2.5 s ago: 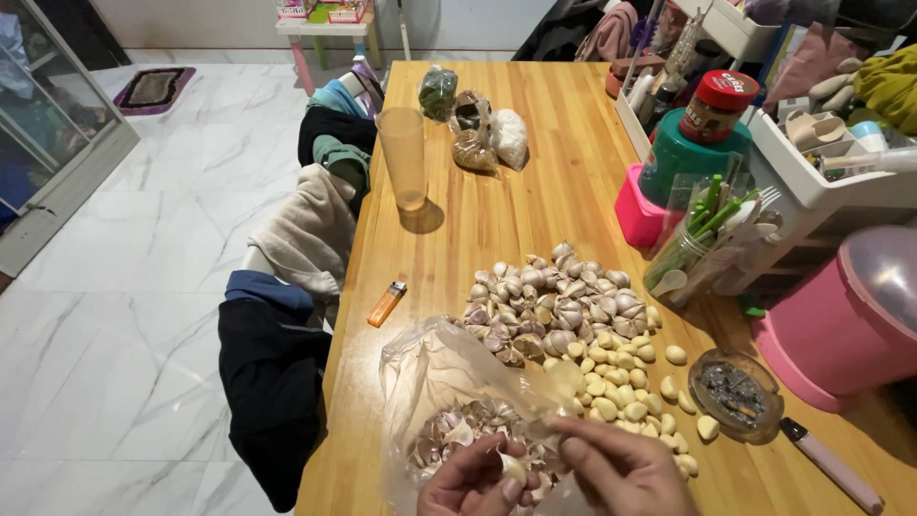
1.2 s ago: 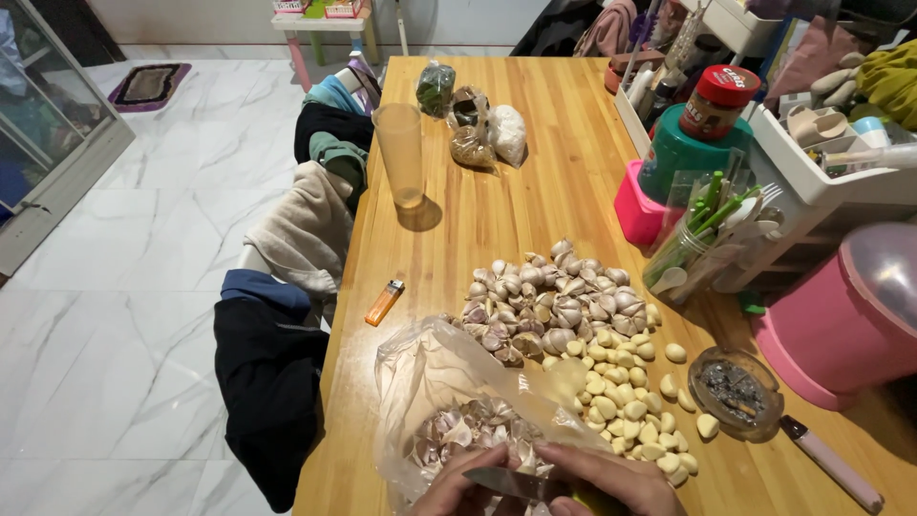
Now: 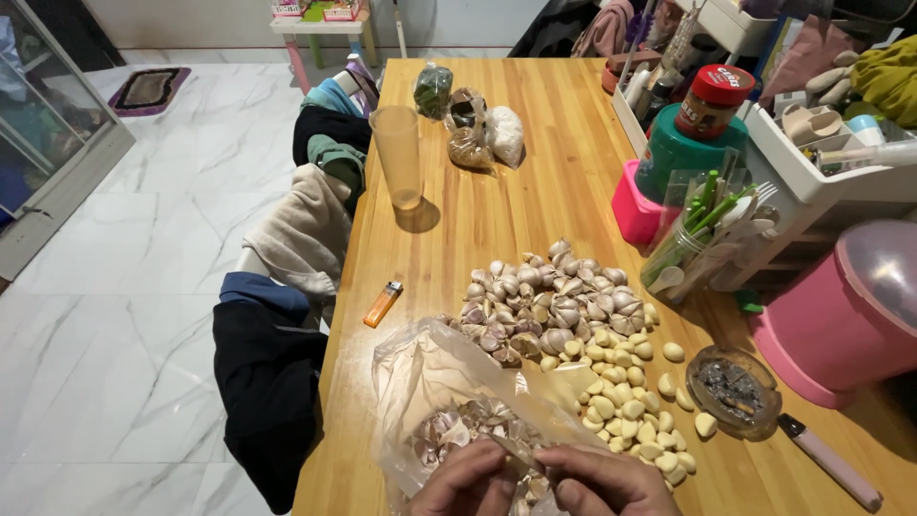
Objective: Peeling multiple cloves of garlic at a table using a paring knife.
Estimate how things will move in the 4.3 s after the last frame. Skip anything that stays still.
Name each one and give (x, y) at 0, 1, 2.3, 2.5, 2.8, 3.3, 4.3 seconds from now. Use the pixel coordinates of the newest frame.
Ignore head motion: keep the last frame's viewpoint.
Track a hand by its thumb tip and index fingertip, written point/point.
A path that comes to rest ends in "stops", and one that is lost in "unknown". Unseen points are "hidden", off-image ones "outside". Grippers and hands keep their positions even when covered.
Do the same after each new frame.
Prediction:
yellow-handled paring knife: (539, 467) (539, 473) (543, 450) (527, 445) (535, 438) (583, 368) (593, 431)
garlic clove: (512, 459) (514, 466) (490, 456) (496, 451) (503, 454) (516, 454) (546, 460)
left hand: (507, 477)/(496, 456) (508, 478)/(499, 453) (491, 467)/(473, 446) (500, 469)/(483, 449) (505, 470)/(494, 453) (516, 469)/(509, 460) (538, 488)/(532, 477)
right hand: (566, 484)/(550, 454) (569, 496)/(545, 466) (550, 472)/(534, 433) (545, 469)/(529, 431) (548, 465)/(539, 433) (557, 365)/(549, 347) (560, 473)/(548, 448)

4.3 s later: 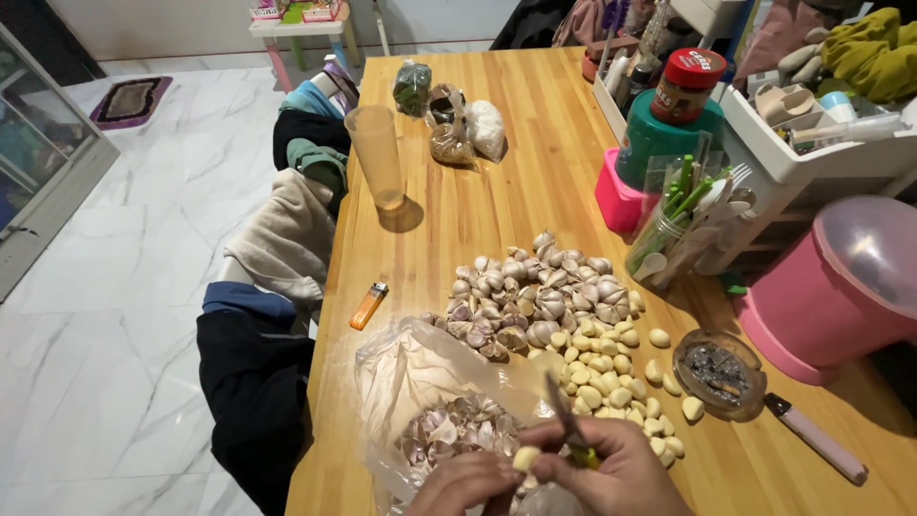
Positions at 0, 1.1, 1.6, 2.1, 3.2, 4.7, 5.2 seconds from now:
yellow-handled paring knife: (572, 427) (571, 321) (509, 325) (514, 330) (613, 406) (521, 472) (520, 473)
garlic clove: hidden hidden hidden hidden (543, 425) (502, 450) (503, 454)
left hand: (518, 487)/(510, 477) (508, 476)/(510, 444) (517, 478)/(509, 450) (516, 475)/(510, 451) (530, 447)/(526, 422) (496, 475)/(487, 439) (495, 490)/(487, 449)
right hand: (540, 470)/(529, 447) (572, 341)/(577, 321) (521, 354)/(520, 336) (520, 354)/(522, 334) (573, 442)/(567, 408) (537, 489)/(523, 439) (531, 490)/(515, 446)

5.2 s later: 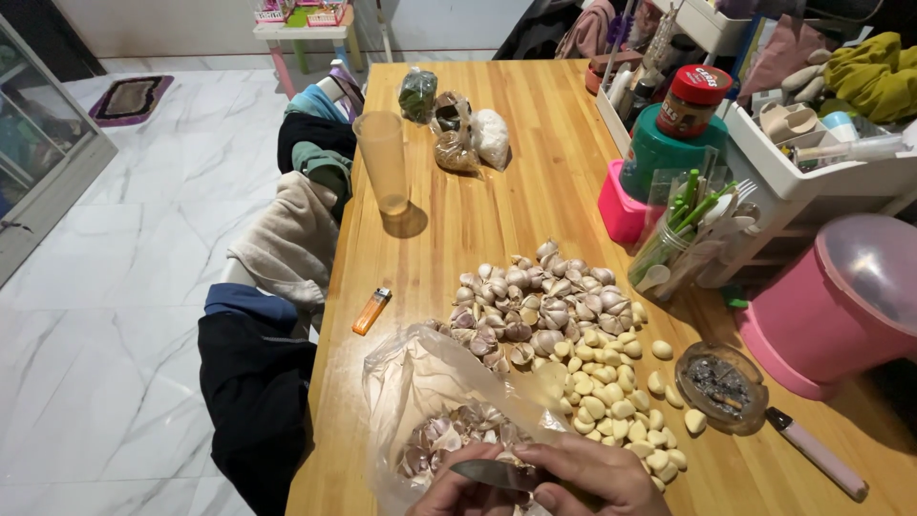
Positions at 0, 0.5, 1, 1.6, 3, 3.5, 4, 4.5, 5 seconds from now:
yellow-handled paring knife: (530, 480) (528, 482) (530, 462) (536, 439) (531, 462) (530, 463) (516, 487) (520, 482) (528, 473)
garlic clove: (510, 460) (516, 465) (521, 468) (498, 475) (493, 469) (495, 460) (492, 454) (493, 454) (500, 465)
left hand: (501, 496)/(494, 455) (500, 500)/(501, 464) (509, 478)/(501, 449) (501, 481)/(493, 448) (501, 491)/(482, 454) (491, 484)/(475, 463) (483, 484)/(472, 446) (482, 486)/(472, 451) (498, 486)/(485, 448)
right hand: (542, 497)/(525, 452) (538, 494)/(527, 462) (554, 476)/(534, 467) (561, 455)/(540, 438) (544, 477)/(533, 454) (545, 476)/(533, 452) (525, 504)/(514, 457) (529, 499)/(517, 460) (549, 486)/(530, 468)

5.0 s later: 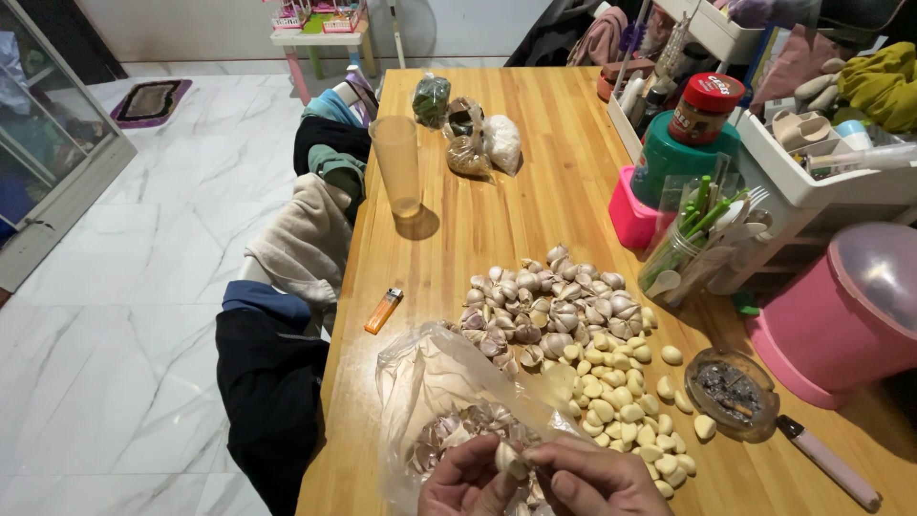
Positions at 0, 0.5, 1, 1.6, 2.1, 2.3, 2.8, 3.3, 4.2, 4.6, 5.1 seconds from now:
yellow-handled paring knife: (539, 467) (549, 442) (534, 438) (546, 455) (529, 467) (532, 476) (530, 471) (531, 451) (551, 449) (559, 462) (559, 462)
garlic clove: (510, 460) (513, 470) (498, 461) (497, 458) (506, 459) (510, 456) (505, 462) (508, 468) (525, 460) (528, 465) (531, 467)
left hand: (508, 480)/(495, 443) (508, 491)/(505, 452) (487, 479)/(482, 444) (494, 476)/(483, 441) (498, 483)/(493, 456) (484, 485)/(485, 456) (497, 484)/(499, 461) (490, 478)/(499, 452) (534, 489)/(519, 471) (520, 479)/(510, 458) (518, 474)/(506, 459)
right hand: (559, 480)/(540, 462) (575, 467)/(553, 445) (547, 453)/(530, 429) (561, 473)/(555, 446) (541, 488)/(536, 457) (545, 495)/(540, 459) (545, 488)/(529, 450) (562, 475)/(537, 451) (552, 483)/(540, 451) (556, 495)/(543, 451) (557, 491)/(546, 455)

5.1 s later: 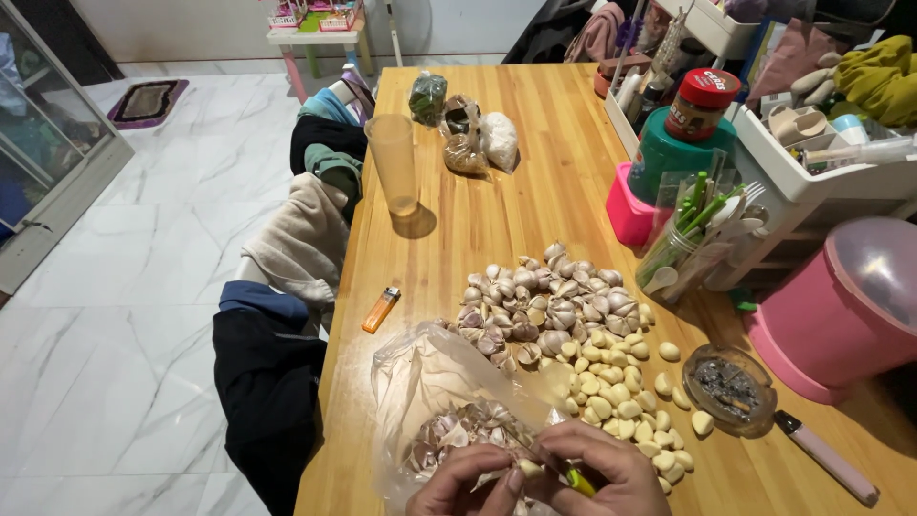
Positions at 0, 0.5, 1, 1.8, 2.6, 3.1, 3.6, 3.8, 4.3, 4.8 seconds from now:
yellow-handled paring knife: (556, 462) (607, 402) (624, 355) (535, 482) (518, 464) (535, 462) (527, 443) (531, 447) (529, 483) (527, 481)
garlic clove: (529, 467) (580, 405) hidden hidden hidden hidden hidden hidden hidden hidden
garlic clove: hidden hidden hidden (508, 454) (493, 443) (476, 448) (492, 456) (494, 455) stops
left hand: (515, 474)/(503, 459) (495, 463)/(490, 450) (481, 463)/(487, 444) (493, 478)/(486, 439) (490, 480)/(481, 436) (474, 463)/(454, 436) (484, 470)/(471, 438) (485, 468)/(476, 438) (489, 476)/(482, 436) (494, 483)/(483, 443)
right hand: (554, 491)/(543, 455) (596, 422)/(589, 395) (612, 372)/(624, 357) (544, 496)/(530, 448) (538, 480)/(528, 449) (556, 479)/(541, 450) (544, 463)/(540, 445) (548, 462)/(547, 452) (551, 502)/(538, 452) (543, 500)/(527, 450)

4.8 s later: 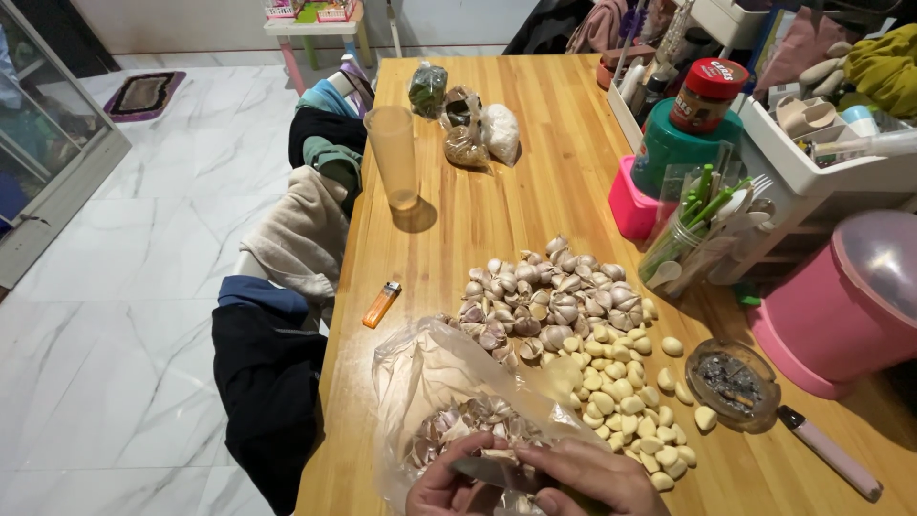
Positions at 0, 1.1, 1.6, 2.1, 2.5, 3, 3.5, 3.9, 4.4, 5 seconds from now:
yellow-handled paring knife: (527, 480) (531, 468) (538, 463) (528, 466) (545, 447) (552, 417) (529, 433) (538, 437) (527, 465) (525, 478)
garlic clove: (499, 456) (508, 463) (510, 458) (506, 459) (527, 466) (513, 468) (507, 463) (505, 459) stops
left hand: (494, 481)/(482, 441) (503, 475)/(493, 449) (500, 475)/(497, 449) (494, 457)/(494, 440) (518, 475)/(511, 443) (507, 472)/(502, 451) (493, 469)/(491, 441) (490, 466)/(489, 444) (497, 471)/(495, 443) (499, 476)/(491, 447)
right hand: (543, 499)/(527, 449) (556, 482)/(538, 462) (556, 480)/(538, 458) (544, 485)/(533, 454) (569, 461)/(552, 432) (578, 436)/(567, 410) (551, 453)/(544, 438) (560, 459)/(547, 431) (542, 489)/(539, 454) (541, 499)/(536, 458)

